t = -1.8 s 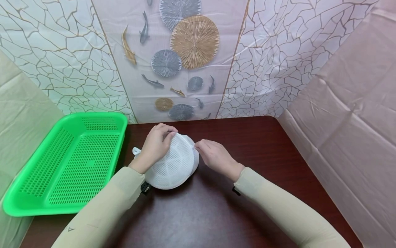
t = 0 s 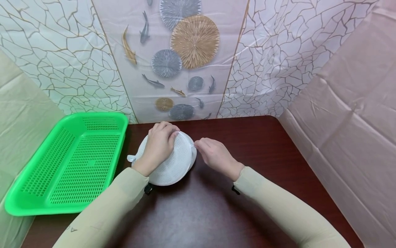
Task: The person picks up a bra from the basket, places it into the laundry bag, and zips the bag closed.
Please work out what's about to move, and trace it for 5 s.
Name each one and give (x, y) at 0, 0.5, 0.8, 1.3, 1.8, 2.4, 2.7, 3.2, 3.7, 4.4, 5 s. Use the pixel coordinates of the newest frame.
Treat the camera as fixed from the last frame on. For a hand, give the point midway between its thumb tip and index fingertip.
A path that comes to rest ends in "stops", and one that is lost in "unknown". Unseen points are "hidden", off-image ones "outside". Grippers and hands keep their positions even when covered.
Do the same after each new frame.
round white mesh laundry bag: (167, 158) (176, 158) (175, 159) (174, 158) (173, 159) (172, 158) (172, 158) (171, 156) (170, 156) (170, 155) (168, 154)
left hand: (182, 132) (179, 129) (187, 133) (194, 141) (190, 141) (186, 138) (185, 136) (181, 134) (183, 133) (191, 142) (185, 137)

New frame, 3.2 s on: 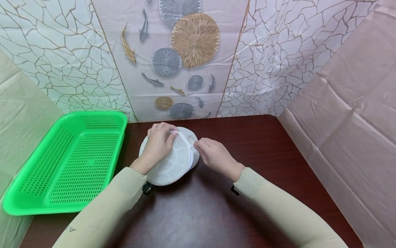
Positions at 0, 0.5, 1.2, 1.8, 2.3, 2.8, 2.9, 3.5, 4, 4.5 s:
round white mesh laundry bag: (170, 156) (170, 155) (169, 155) (167, 153) (168, 154) (167, 154) (167, 154) (169, 155) (178, 158) (179, 158)
left hand: (181, 133) (183, 132) (191, 141) (185, 137) (189, 141) (187, 139) (186, 138) (180, 131) (181, 132) (192, 141)

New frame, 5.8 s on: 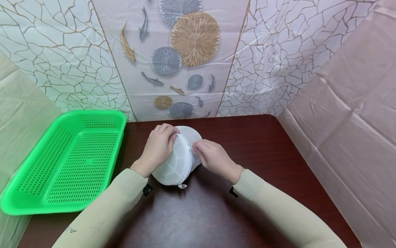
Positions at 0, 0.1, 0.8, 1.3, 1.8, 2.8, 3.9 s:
round white mesh laundry bag: (176, 156) (176, 156) (175, 155) (174, 155) (174, 155) (169, 157) (166, 160)
left hand: (181, 135) (182, 135) (193, 145) (191, 143) (190, 142) (189, 141) (183, 139)

